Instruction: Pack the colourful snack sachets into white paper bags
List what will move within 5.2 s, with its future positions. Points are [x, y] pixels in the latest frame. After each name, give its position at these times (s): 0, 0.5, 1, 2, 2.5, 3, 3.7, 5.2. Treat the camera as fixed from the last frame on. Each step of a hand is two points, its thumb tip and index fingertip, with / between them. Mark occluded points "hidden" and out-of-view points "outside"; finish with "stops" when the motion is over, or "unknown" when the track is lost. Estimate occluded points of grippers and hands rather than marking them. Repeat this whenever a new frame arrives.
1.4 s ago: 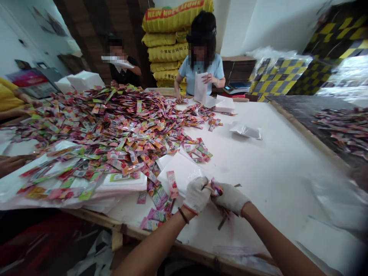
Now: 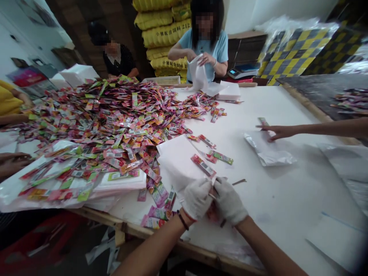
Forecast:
bunch of colourful snack sachets: [213, 203] [210, 186] [220, 124] hidden hidden hidden hidden hidden
white paper bag: [185, 165] [174, 168] [201, 137] [199, 169] [209, 174] [216, 188] [217, 187] hidden
left hand: [211, 186]/[211, 190] [200, 170]/[199, 177] [190, 122]/[185, 133] [226, 190]/[223, 193] [234, 203]/[233, 203] [230, 195]/[233, 184] [227, 197]/[229, 187] [181, 165]/[182, 164]
right hand: [213, 187]/[209, 186] [218, 184]/[214, 182] [231, 108]/[240, 110] [221, 203]/[219, 195] unknown

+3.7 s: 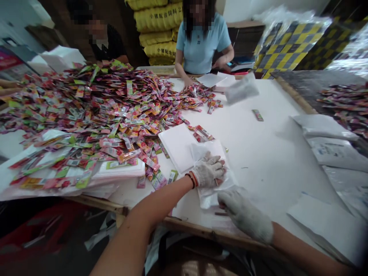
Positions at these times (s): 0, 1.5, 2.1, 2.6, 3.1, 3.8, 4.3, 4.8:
white paper bag: [213, 173] hidden [283, 108] [283, 108] [283, 108] hidden hidden hidden
white paper bag: [178, 146] [178, 146] [197, 160] [198, 139] [194, 148] stops
bunch of colourful snack sachets: hidden hidden hidden hidden hidden [206, 180] [217, 201] [183, 184]
small handful of snack sachets: hidden hidden hidden hidden hidden [181, 184] [167, 198] [160, 207]
left hand: [222, 181]/[224, 172] [179, 153]/[180, 153] [181, 154]/[178, 142] [166, 169]/[170, 169] [176, 179]/[175, 180] [183, 185]/[186, 182] [162, 195]/[166, 194] [154, 211]/[160, 207]

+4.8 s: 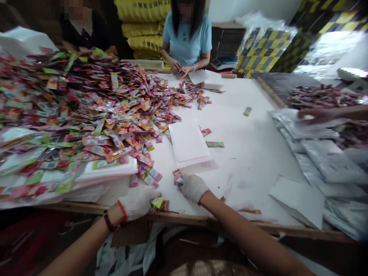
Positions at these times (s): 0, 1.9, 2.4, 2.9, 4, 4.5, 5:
bunch of colourful snack sachets: [178, 179] [172, 147] [179, 126] [176, 123] [185, 128] [181, 144] [270, 152]
small handful of snack sachets: [157, 203] [161, 158] [169, 150] [176, 144] [170, 127] hidden hidden
left hand: [151, 207]/[156, 203] [157, 162]/[159, 156] unknown
right hand: [182, 185]/[181, 181] [175, 149]/[174, 148] [180, 131]/[183, 132] [180, 124]/[179, 123] [187, 134]/[185, 129] [182, 142]/[183, 139] [255, 153]/[253, 148]

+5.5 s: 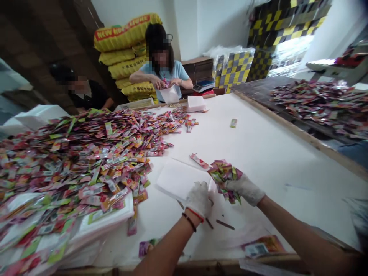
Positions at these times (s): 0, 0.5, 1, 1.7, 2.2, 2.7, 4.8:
white paper bag: [181, 182] [166, 182] [169, 171] [166, 172] [157, 174] [166, 169] [168, 186]
bunch of colourful snack sachets: [225, 179] [197, 188] [203, 189] [201, 186] [196, 175] hidden hidden
left hand: [206, 197]/[205, 188] [189, 186]/[190, 186] [190, 178]/[192, 177] [192, 177]/[195, 175] [182, 167]/[182, 168] [171, 153]/[169, 157] [182, 179]/[184, 172]
right hand: [219, 185]/[215, 171] [203, 197]/[199, 188] [195, 189]/[197, 186] [197, 178]/[195, 179] [203, 170]/[202, 169] unknown

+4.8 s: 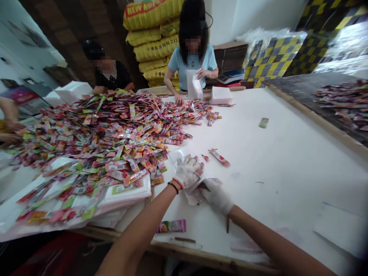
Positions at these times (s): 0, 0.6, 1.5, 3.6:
white paper bag: [189, 176] [193, 172] [194, 169] hidden
left hand: [200, 172]/[202, 165] [205, 178]/[208, 170] [192, 208]/[189, 196] [171, 161]/[166, 155]
right hand: [202, 188]/[200, 188] [205, 191]/[200, 188] [219, 187]/[215, 189] unknown

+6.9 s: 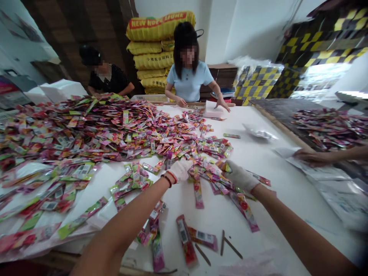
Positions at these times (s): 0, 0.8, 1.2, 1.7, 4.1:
small handful of snack sachets: [194, 170] [200, 196] [200, 222] [201, 234] [213, 151]
small handful of snack sachets: [223, 166] [219, 170] [218, 169] hidden [230, 157]
left hand: [190, 173]/[192, 168] [199, 191]/[199, 191] [189, 224]/[197, 216] [193, 239]/[198, 226] [210, 157]/[211, 149]
right hand: [224, 173]/[223, 167] [222, 175]/[222, 173] [215, 177]/[218, 171] unknown

